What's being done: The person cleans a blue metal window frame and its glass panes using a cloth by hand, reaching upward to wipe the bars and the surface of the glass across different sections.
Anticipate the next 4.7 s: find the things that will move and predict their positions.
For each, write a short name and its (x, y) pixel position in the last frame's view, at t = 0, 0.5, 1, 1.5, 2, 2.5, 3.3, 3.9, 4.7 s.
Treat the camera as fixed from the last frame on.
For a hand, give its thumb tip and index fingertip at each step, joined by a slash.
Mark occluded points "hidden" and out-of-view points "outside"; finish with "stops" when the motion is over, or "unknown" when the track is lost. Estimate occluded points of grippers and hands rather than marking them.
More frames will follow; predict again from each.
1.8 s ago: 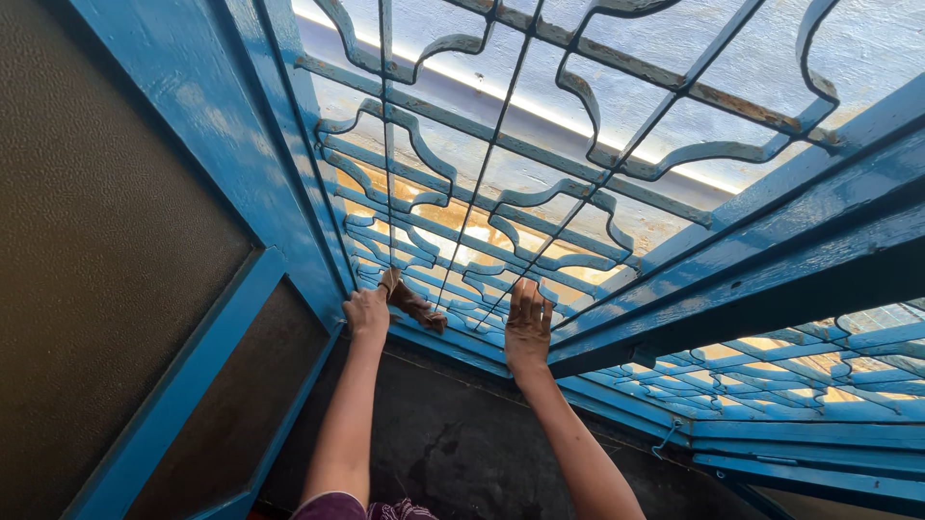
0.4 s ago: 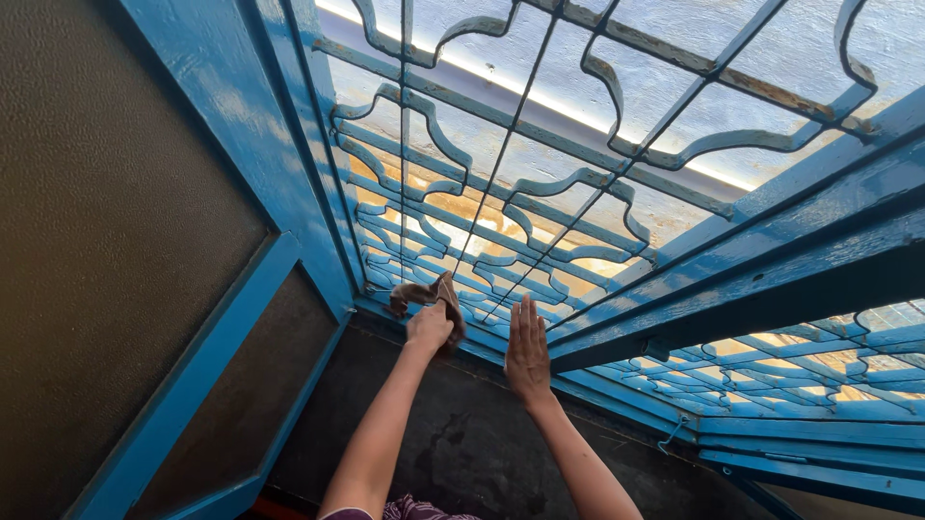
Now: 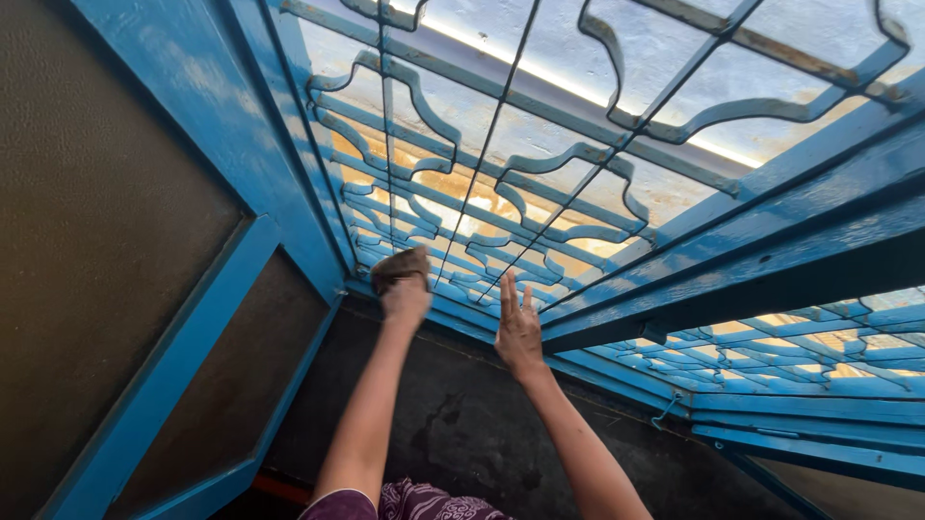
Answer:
brown cleaning cloth: (400, 269) (400, 281) (397, 266) (394, 261) (402, 263) (391, 263) (364, 235) (371, 241) (381, 251)
left hand: (422, 288)/(418, 278) (414, 294)/(413, 282) (405, 281)/(403, 270) (399, 279)/(399, 278) (408, 276)/(405, 272) (393, 269)/(387, 261) (381, 245)/(370, 233) (388, 248)/(370, 238) (407, 256)/(390, 234)
right hand: (512, 321)/(507, 276) (504, 329)/(516, 279) (495, 340)/(515, 274) (494, 334)/(517, 269) (494, 334)/(516, 270) (493, 331)/(518, 268) stops

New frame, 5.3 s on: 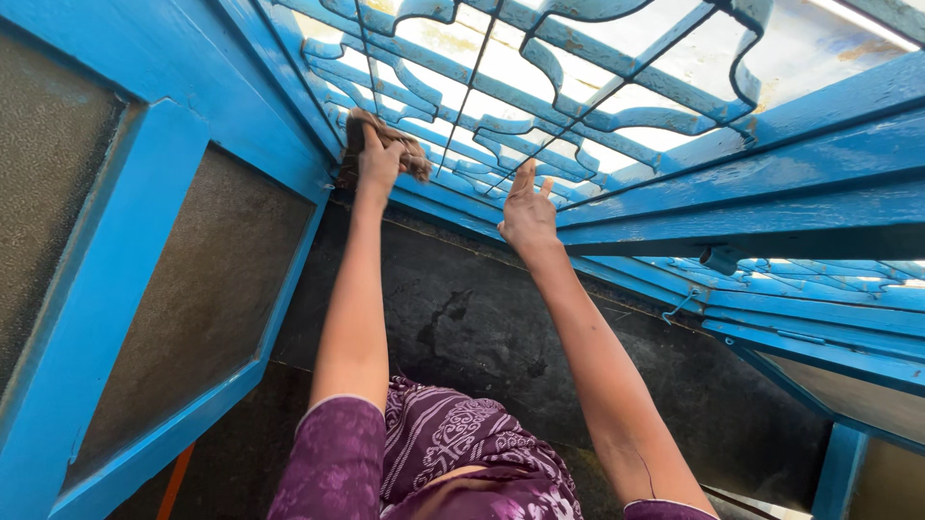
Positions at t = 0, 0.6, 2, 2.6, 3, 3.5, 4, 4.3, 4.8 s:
brown cleaning cloth: (382, 143) (443, 168) (452, 170) (472, 182) (499, 217) (505, 256) (547, 187) (544, 190) (525, 210)
left hand: (402, 145)/(371, 112) (474, 171)/(448, 141) (463, 190)/(452, 160) (463, 188)/(467, 178) (505, 240)/(505, 226) (476, 96)/(446, 54) (519, 48)/outside (516, 47)/outside (503, 7)/outside
right hand: (501, 227)/(533, 160) (502, 227)/(530, 162) (495, 223)/(531, 159) (508, 229)/(534, 163) (510, 248)/(528, 218) (552, 226)/(551, 224) (523, 207)/(545, 178) (522, 219)/(546, 181) (517, 219)/(534, 190)

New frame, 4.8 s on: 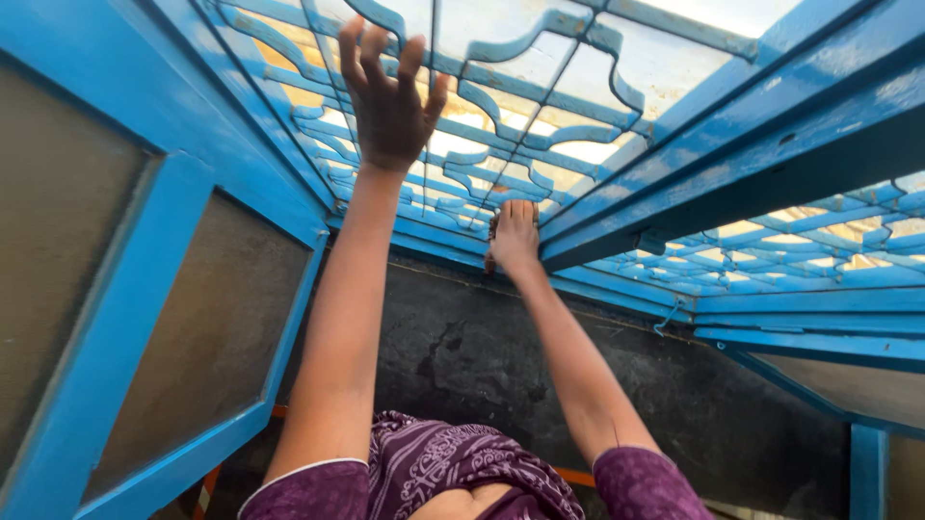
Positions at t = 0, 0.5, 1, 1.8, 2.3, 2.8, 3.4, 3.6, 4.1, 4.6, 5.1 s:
brown cleaning cloth: (497, 228) (492, 238) (489, 255) (480, 329) (485, 222) (512, 180) (507, 197) (534, 195) (517, 215) (513, 188) (500, 193)
left hand: (441, 71)/(417, 46) (439, 88)/(417, 45) (429, 112)/(409, 46) (433, 106)/(408, 33) (432, 104)/(409, 26) (423, 102)/(411, 27) (406, 84)/(409, 26) (410, 91)/(409, 28) (416, 98)/(408, 27) (422, 99)/(412, 25) (425, 103)/(409, 24)
right hand: (491, 237)/(502, 211) (494, 229)/(502, 207) (504, 241)/(500, 237) (494, 296)/(499, 299) (556, 206)/(553, 188) (484, 211)/(477, 209) (494, 220)/(504, 195) (509, 226)/(516, 211) (501, 228)/(501, 201) (504, 196)/(518, 192) (460, 228)/(449, 221)

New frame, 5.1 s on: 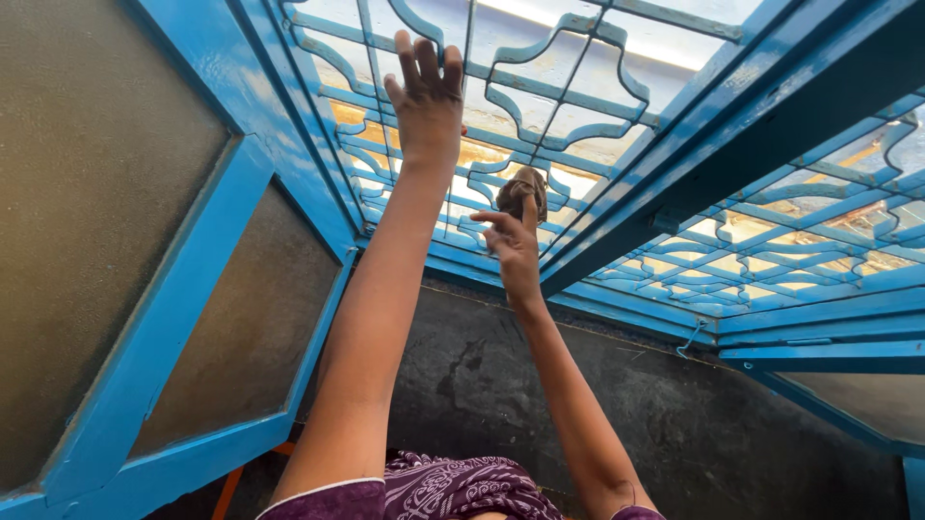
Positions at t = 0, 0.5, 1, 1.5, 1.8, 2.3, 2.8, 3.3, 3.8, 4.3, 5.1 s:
brown cleaning cloth: (523, 195) (504, 195) (490, 198) (489, 181) (501, 175) (485, 187) (470, 204) (506, 219) (527, 219) (524, 226) (507, 226)
left hand: (457, 118)/(447, 46) (450, 117)/(447, 56) (442, 111)/(445, 52) (443, 112)/(446, 51) (441, 114)/(445, 53) (449, 119)/(445, 51) (447, 116)/(446, 51) (437, 104)/(445, 48) (443, 105)/(448, 45) (455, 117)/(448, 43) (439, 115)/(444, 53)
right hand: (485, 227)/(475, 219) (458, 212)/(451, 197) (458, 225)/(457, 196) (461, 218)/(467, 186) (482, 212)/(495, 189) (469, 221)/(468, 201) (475, 218)/(478, 211) (490, 244)/(500, 236) (519, 245)/(537, 229) (528, 239)/(531, 224) (491, 253)/(493, 220)

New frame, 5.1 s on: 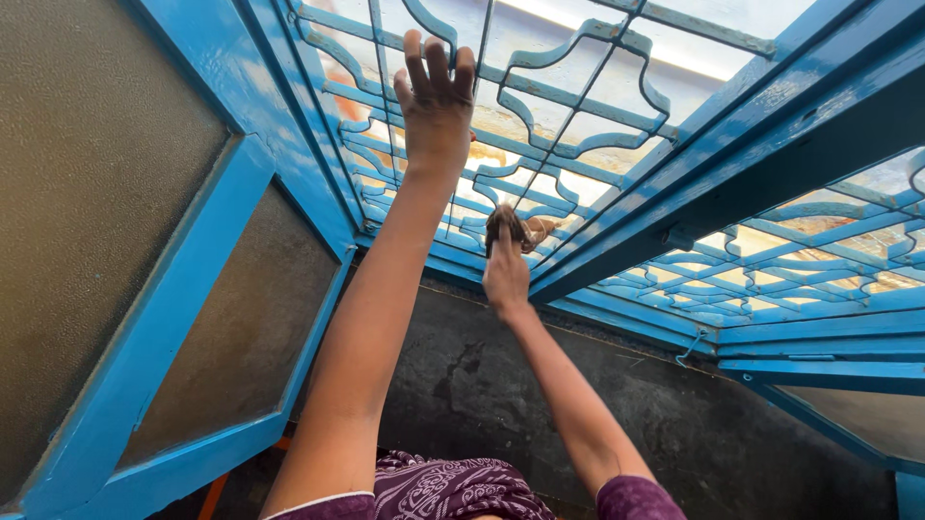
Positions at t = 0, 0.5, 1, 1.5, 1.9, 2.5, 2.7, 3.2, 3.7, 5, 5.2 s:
brown cleaning cloth: (513, 228) (511, 226) (499, 208) (487, 226) (491, 220) (520, 237) (523, 246) (542, 202) (552, 201) (499, 228) (535, 284)
left hand: (450, 113)/(460, 49) (445, 106)/(458, 48) (446, 103)/(457, 49) (445, 102)/(457, 48) (453, 107)/(459, 48) (445, 102)/(459, 49) (445, 102)/(457, 49) (453, 115)/(455, 47) (459, 113)/(457, 45) (467, 119)/(465, 43) (480, 127)/(469, 45)
right hand: (496, 256)/(499, 222) (488, 258)/(492, 247) (489, 230)/(483, 197) (485, 257)/(486, 218) (471, 239)/(475, 204) (519, 247)/(522, 230) (527, 230)/(526, 222) (544, 203)/(557, 185) (545, 200)/(565, 177) (503, 258)/(492, 217) (533, 324)/(535, 287)

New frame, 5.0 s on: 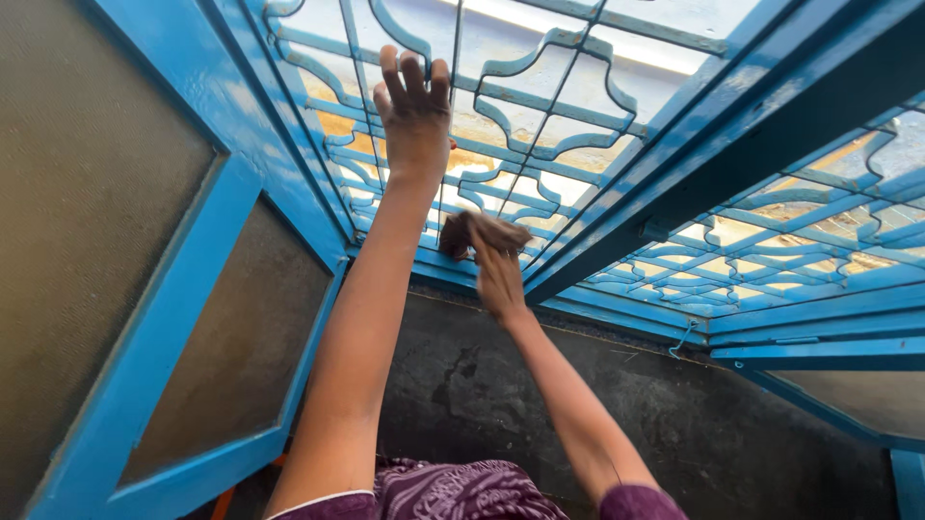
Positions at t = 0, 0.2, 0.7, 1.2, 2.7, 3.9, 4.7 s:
brown cleaning cloth: (481, 233) (520, 283) (637, 412) (815, 252) (805, 202) (911, 193) outside
left hand: (443, 131)/(433, 62) (455, 138)/(438, 63) (444, 133)/(422, 61) outside outside outside outside
right hand: (488, 261)/(473, 222) (521, 322)/(519, 286) (620, 424)/(637, 395) (775, 262)/(844, 234) (839, 137)/(845, 133) outside outside

